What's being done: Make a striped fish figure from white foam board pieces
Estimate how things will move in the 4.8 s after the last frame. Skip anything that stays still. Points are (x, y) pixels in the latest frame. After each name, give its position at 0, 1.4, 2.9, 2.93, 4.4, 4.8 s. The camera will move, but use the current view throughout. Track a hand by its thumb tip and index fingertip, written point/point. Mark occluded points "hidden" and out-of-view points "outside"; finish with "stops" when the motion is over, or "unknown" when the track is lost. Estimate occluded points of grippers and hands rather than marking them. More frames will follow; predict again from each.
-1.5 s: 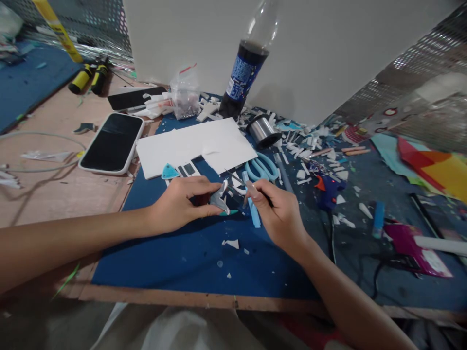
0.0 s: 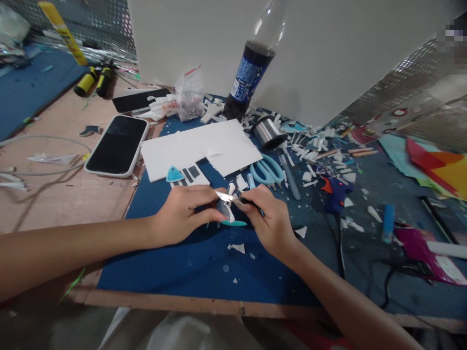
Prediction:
left hand: (229, 216)/(218, 214) (233, 221)/(225, 217) (230, 221)/(227, 212) (231, 224)/(229, 213) (234, 214)/(219, 209) (233, 217)/(220, 215)

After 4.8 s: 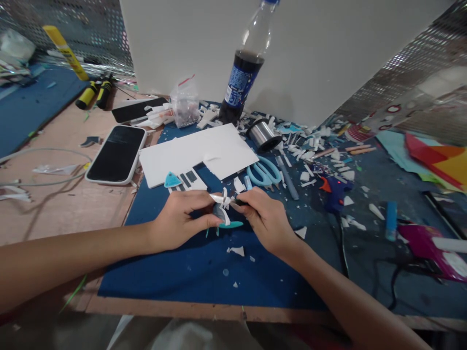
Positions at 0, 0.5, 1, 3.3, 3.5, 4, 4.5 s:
green utility knife: (238, 202) (238, 201) (239, 201) (244, 215) (245, 212) (271, 181) (269, 192)
left hand: (228, 220)/(216, 218) (228, 220)/(218, 217) (226, 225)/(228, 215) (232, 220)/(217, 214) (233, 220)/(217, 211) (236, 221)/(209, 207) (233, 213)/(212, 201)
right hand: (240, 202)/(236, 210) (241, 202)/(235, 209) (242, 201)/(236, 208) (235, 217)/(230, 219) (236, 212)/(232, 212) (261, 180)/(276, 204) (256, 187)/(262, 194)

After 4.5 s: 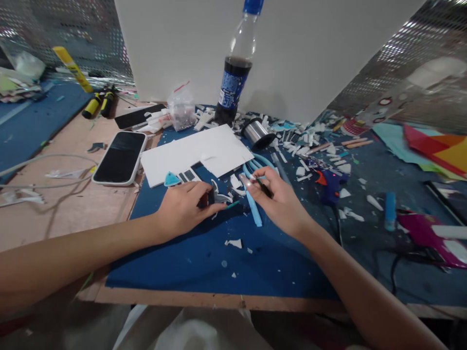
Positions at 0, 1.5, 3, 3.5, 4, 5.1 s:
green utility knife: (261, 185) (239, 202) (240, 202) (245, 205) (250, 199) (244, 202)
left hand: (228, 206)/(209, 196) (221, 199)/(215, 192) (223, 202)/(216, 202) (226, 207)/(198, 203) (226, 204)/(201, 202) (215, 198)/(204, 199)
right hand: (248, 181)/(255, 188) (238, 195)/(238, 216) (240, 194)/(238, 216) (239, 192)/(224, 201) (243, 187)/(225, 191) (232, 206)/(225, 200)

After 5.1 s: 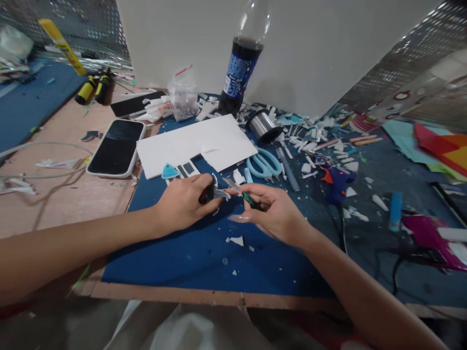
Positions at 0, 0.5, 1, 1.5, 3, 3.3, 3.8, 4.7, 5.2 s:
green utility knife: (249, 199) (240, 199) (241, 202) (243, 204) (246, 203) (244, 203) (255, 197) (243, 216) (236, 221)
left hand: (218, 194)/(206, 195) (222, 200)/(201, 201) (223, 203)/(203, 202) (225, 204)/(203, 205) (220, 200)/(200, 205) (222, 202)/(201, 207) (221, 204)/(207, 206) (217, 207)/(210, 201) (215, 207)/(211, 204)
right hand: (236, 204)/(228, 196) (241, 190)/(252, 210) (240, 193)/(253, 213) (240, 196)/(251, 217) (231, 201)/(233, 206) (230, 201)/(232, 206) (233, 202)/(228, 195) (227, 210)/(222, 216) (225, 215)/(230, 219)

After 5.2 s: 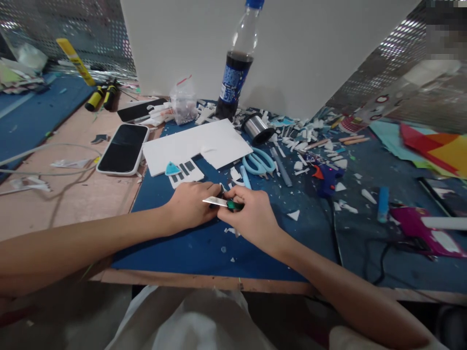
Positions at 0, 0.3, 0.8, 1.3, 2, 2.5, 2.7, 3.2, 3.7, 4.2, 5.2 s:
grey, white and teal foam fish figure: (220, 194) (223, 201) (224, 207) (225, 217) (218, 206) (222, 214) (221, 212) (211, 207) (211, 200) stops
green utility knife: (232, 205) (244, 189) (279, 163) (272, 170) stops
grey-blue pen: (282, 167) (282, 167) (282, 167) (282, 167) (276, 187) (268, 215) (257, 223) (268, 189) (247, 194) stops
left hand: (215, 201)/(211, 199) (220, 206)/(212, 202) (230, 212)/(212, 205) (225, 225)/(213, 210) (219, 213)/(207, 194) (225, 228)/(223, 202) (224, 231)/(215, 223) (199, 230)/(197, 219) (205, 226)/(201, 219) (204, 224)/(200, 219) (203, 221)/(200, 219)
right hand: (223, 207)/(228, 210) (234, 190)/(241, 193) (267, 160)/(280, 180) (276, 162)/(286, 161) (288, 174)/(283, 163) (265, 204)/(257, 231) (247, 207)/(248, 242) (267, 168)/(250, 183) (231, 176)/(240, 200) stops

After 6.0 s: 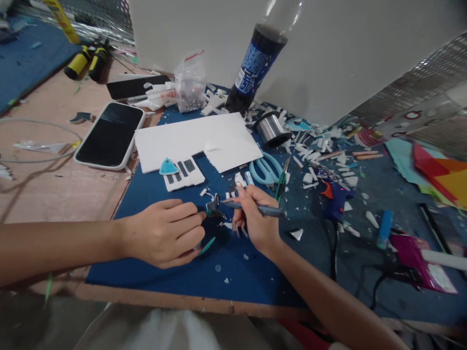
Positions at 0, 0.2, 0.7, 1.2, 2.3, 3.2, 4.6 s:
grey-blue pen: (252, 208) (252, 206) (252, 205) (252, 206) (249, 211) (243, 215) (264, 215)
right hand: (237, 186)/(242, 213) (238, 186)/(242, 212) (238, 186)/(243, 212) (237, 185)/(240, 210) (233, 190)/(236, 215) (226, 194)/(235, 218) (244, 196)/(248, 222)

